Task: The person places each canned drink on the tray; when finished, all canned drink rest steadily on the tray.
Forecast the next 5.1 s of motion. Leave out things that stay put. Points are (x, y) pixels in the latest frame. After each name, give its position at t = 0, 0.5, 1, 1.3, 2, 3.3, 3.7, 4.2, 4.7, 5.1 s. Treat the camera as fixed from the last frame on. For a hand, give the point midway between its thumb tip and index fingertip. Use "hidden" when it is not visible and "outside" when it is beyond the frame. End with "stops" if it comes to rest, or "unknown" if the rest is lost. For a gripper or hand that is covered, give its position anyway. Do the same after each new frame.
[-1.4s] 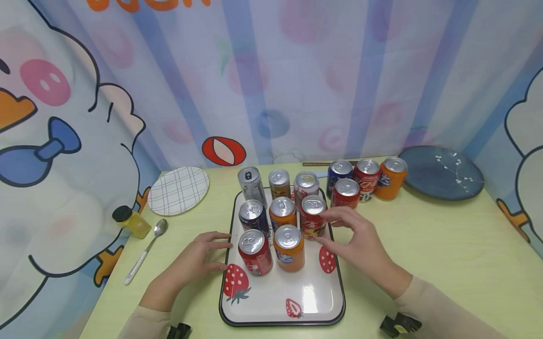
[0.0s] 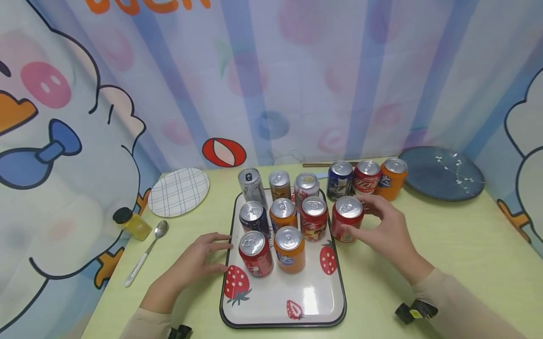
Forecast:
red soda can: (347, 218) (326, 242) (317, 244) stops
orange soda can: (391, 178) (391, 178) (391, 178) (391, 178) (391, 180) (383, 210) (358, 251) (299, 286) (264, 291) (262, 292)
right hand: (342, 209) (322, 230) (312, 234) (321, 231) (384, 176) (377, 198) (351, 237) (297, 272) (262, 280) (261, 280)

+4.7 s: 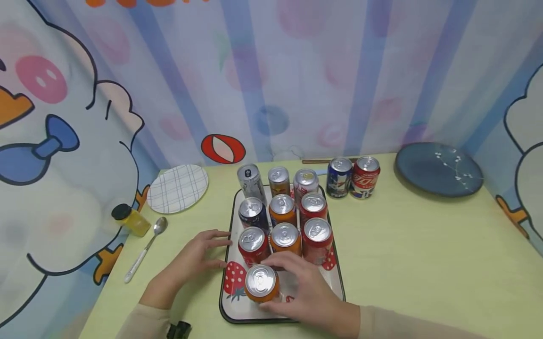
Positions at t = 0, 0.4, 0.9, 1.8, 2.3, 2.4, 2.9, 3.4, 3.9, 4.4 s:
red and white Coca-Cola can: (365, 177) (365, 177) (365, 177) (365, 177) (365, 177) (365, 178) (368, 201) (351, 253) (312, 278) (296, 281)
right hand: (261, 276) (260, 277) (307, 244) (366, 175) (358, 168) (358, 168) (362, 189) (345, 238) (307, 264) (291, 269)

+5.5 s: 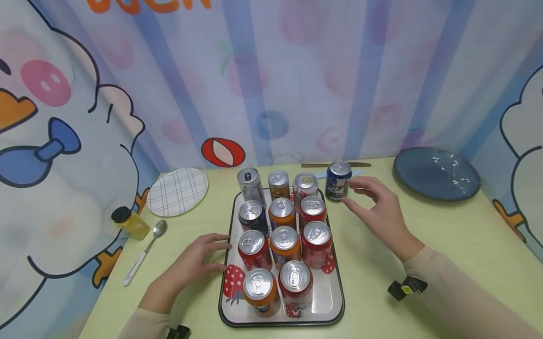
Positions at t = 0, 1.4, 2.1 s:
blue Pepsi can: (338, 181) (353, 213) (344, 266)
right hand: (339, 190) (349, 203) (342, 253)

